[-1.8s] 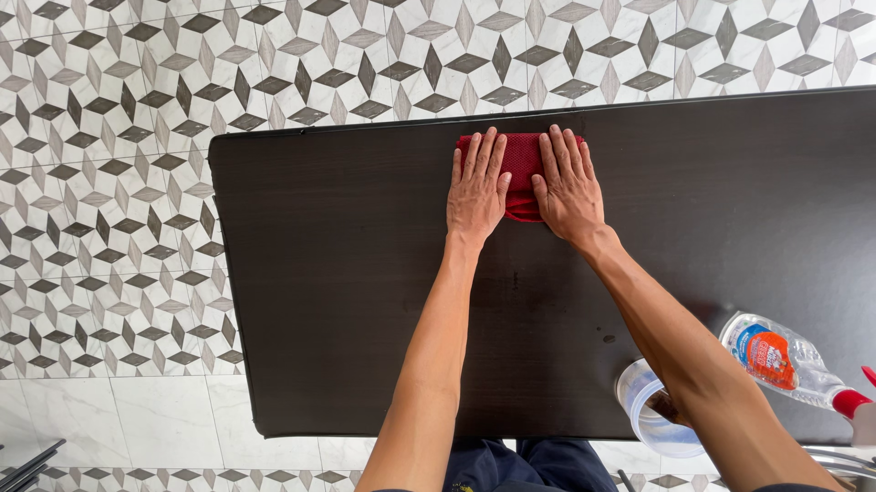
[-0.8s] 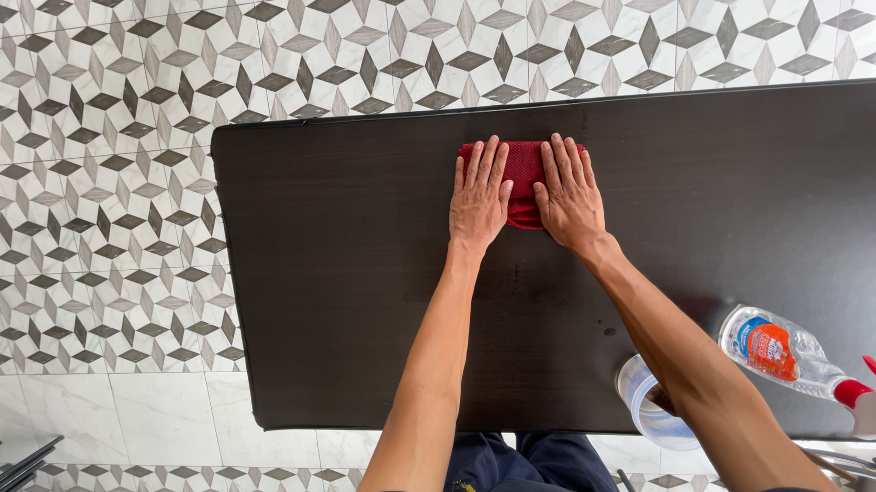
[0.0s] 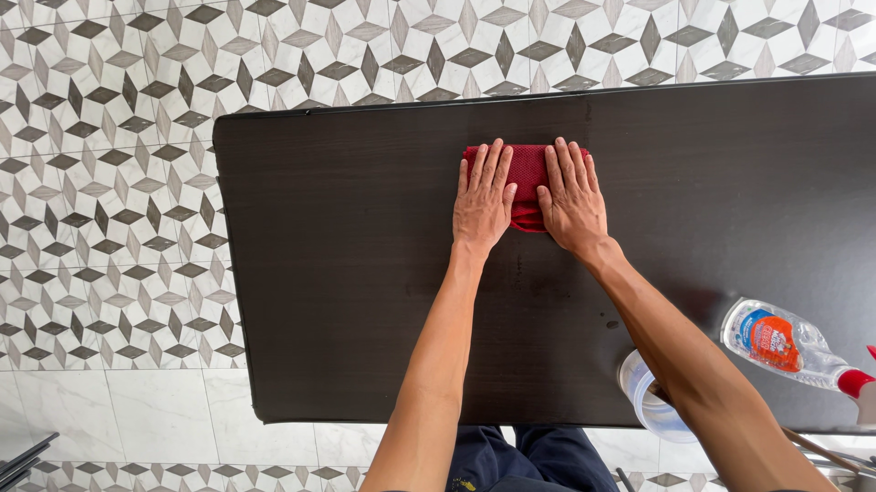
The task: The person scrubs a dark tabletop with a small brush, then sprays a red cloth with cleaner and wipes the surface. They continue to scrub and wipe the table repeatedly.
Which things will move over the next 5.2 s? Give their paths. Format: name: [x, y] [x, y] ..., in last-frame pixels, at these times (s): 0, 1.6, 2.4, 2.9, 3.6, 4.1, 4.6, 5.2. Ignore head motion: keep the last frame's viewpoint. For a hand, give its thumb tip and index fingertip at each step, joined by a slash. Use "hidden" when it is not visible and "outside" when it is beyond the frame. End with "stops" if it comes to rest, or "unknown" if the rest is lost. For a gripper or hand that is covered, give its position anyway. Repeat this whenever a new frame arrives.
red cloth: [527, 182] [531, 200] [532, 209] [533, 215] [533, 224] [533, 234] [533, 240] [533, 249]
left hand: [516, 185]/[507, 147] [521, 202]/[512, 166] [524, 211]/[514, 176] [522, 218]/[514, 182] [523, 226]/[514, 191] [524, 236]/[515, 201] unknown
right hand: [541, 187]/[551, 147] [545, 204]/[556, 166] [546, 213]/[557, 176] [546, 220]/[557, 183] [546, 229]/[557, 193] [546, 239]/[558, 203] [546, 246]/[558, 210] [545, 257]/[557, 221]

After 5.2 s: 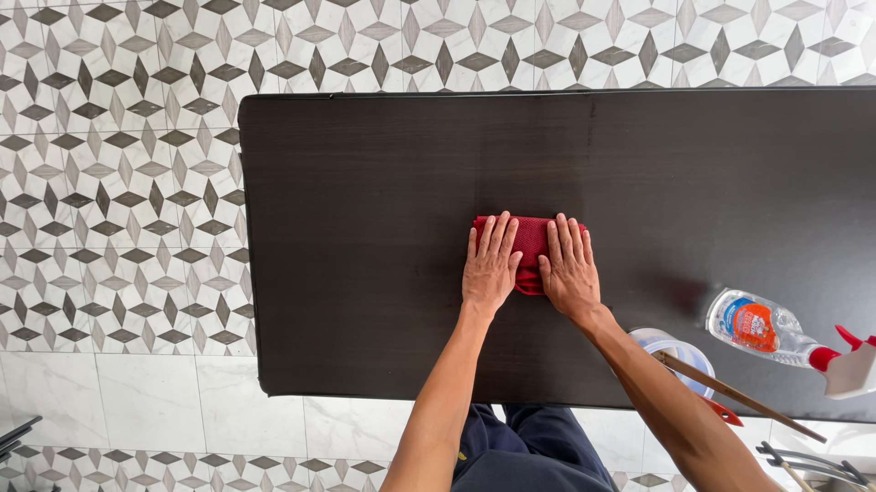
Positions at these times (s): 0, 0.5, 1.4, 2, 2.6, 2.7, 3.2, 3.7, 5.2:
red cloth: [530, 249] [527, 259] [539, 293] [397, 308] [348, 315] [350, 310] [350, 306] [348, 310] [341, 335]
small brush with long wooden handle: [728, 391] [728, 391] [728, 391] [728, 391] [716, 378] [713, 378] [702, 394] [698, 411] [545, 415]
clear plastic tub: [662, 370] [662, 370] [662, 370] [662, 370] [662, 370] [662, 370] [662, 370] [662, 370] [554, 323]
red-handled paintbrush: [720, 410] [720, 410] [720, 410] [720, 410] [720, 410] [720, 410] [720, 410] [720, 410] [580, 330]
left hand: [522, 253]/[514, 219] [520, 254]/[513, 220] [502, 248]/[525, 229] [383, 268]/[382, 235] [336, 297]/[325, 281] [337, 299]/[326, 284] [343, 302]/[316, 287] [353, 302]/[318, 287] [530, 286]/[527, 263]
right hand: [541, 256]/[554, 223] [538, 259]/[550, 224] [594, 264]/[604, 233] [705, 350]/[729, 310] [711, 345]/[719, 318] [713, 343]/[721, 318] [705, 335]/[701, 312] [668, 321]/[668, 304] [535, 324]/[532, 307]

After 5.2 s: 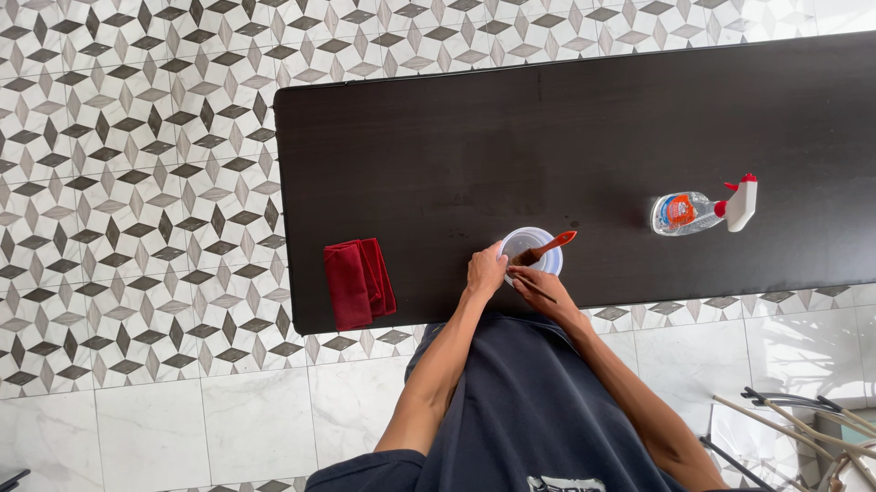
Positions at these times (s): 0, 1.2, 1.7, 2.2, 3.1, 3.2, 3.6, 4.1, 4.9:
small brush with long wooden handle: [532, 286] [592, 236] [632, 230] [672, 242] [586, 200] [552, 199] [467, 203] [442, 215] [439, 223]
clear plastic tub: [530, 256] [564, 230] [590, 243] [607, 245] [619, 236] stops
red-handled paintbrush: [549, 246] [583, 238] [611, 249] [630, 249] [641, 239] stops
left hand: [507, 254]/[501, 239] [533, 237]/[530, 220] [566, 247]/[561, 231] [587, 251]/[579, 235] [389, 276]/[381, 261] [378, 292]/[366, 270] [386, 307]/[367, 273] stops
right hand: [516, 281]/[512, 271] [566, 257]/[562, 249] [616, 263]/[612, 258] [640, 271]/[638, 266] [572, 225]/[566, 222] [543, 224]/[539, 220] [467, 221]/[465, 212] [450, 223]/[445, 211] [463, 239]/[447, 221]

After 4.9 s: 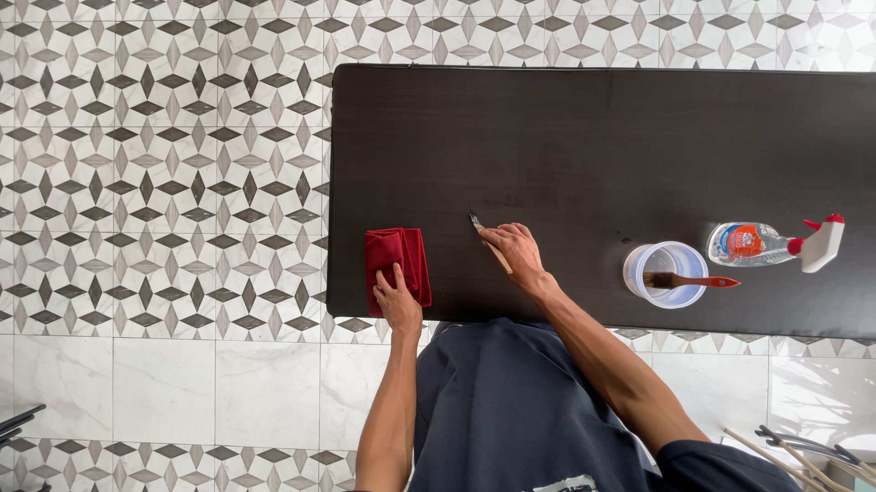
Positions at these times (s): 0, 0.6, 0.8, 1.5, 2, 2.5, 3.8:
small brush with long wooden handle: [490, 242] [493, 251] [492, 253] [492, 264] [492, 272] [490, 282] [491, 307]
right hand: [495, 249]/[481, 228] [490, 250]/[482, 238] [487, 252]/[482, 241] [486, 264]/[482, 253] [486, 273]/[481, 262] [486, 283]/[480, 273] [488, 310]/[481, 297]

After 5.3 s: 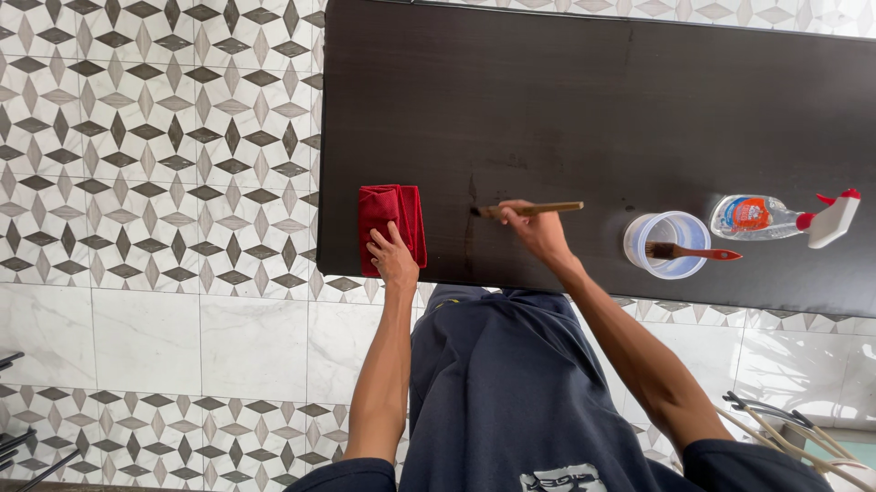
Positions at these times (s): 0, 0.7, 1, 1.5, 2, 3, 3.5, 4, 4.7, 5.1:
small brush with long wooden handle: [528, 208] [517, 177] [520, 178] [530, 178] [542, 179] [557, 182] [565, 183] [571, 182] [577, 182] [580, 184]
right hand: [504, 211]/[500, 204] [501, 175]/[498, 174] [505, 175]/[504, 172] [516, 176]/[513, 171] [527, 177]/[526, 172] [542, 179]/[540, 174] [551, 179]/[549, 175] [556, 180]/[555, 175] [563, 181]/[561, 176] [566, 182]/[564, 176]

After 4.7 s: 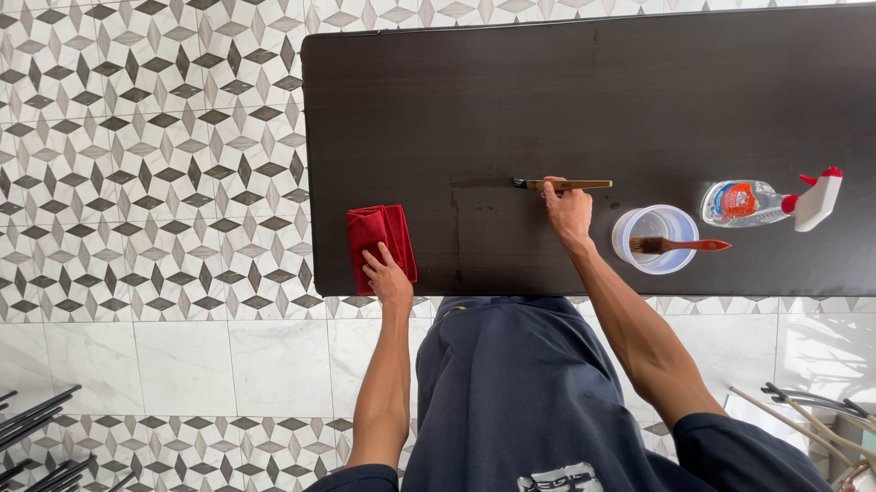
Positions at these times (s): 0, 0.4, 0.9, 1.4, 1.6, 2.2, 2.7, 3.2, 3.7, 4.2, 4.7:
small brush with long wooden handle: [561, 183] [564, 185] [574, 187] [584, 190] [590, 189] [605, 185] [612, 183] [620, 184] [627, 186] [636, 189] [613, 207]
right hand: [547, 183]/[545, 178] [550, 183]/[549, 178] [559, 185]/[557, 181] [569, 187]/[567, 183] [574, 187]/[572, 183] [588, 183]/[586, 178] [595, 182]/[594, 177] [604, 181]/[602, 177] [612, 182]/[610, 177] [618, 186]/[619, 178] [604, 203]/[603, 194]

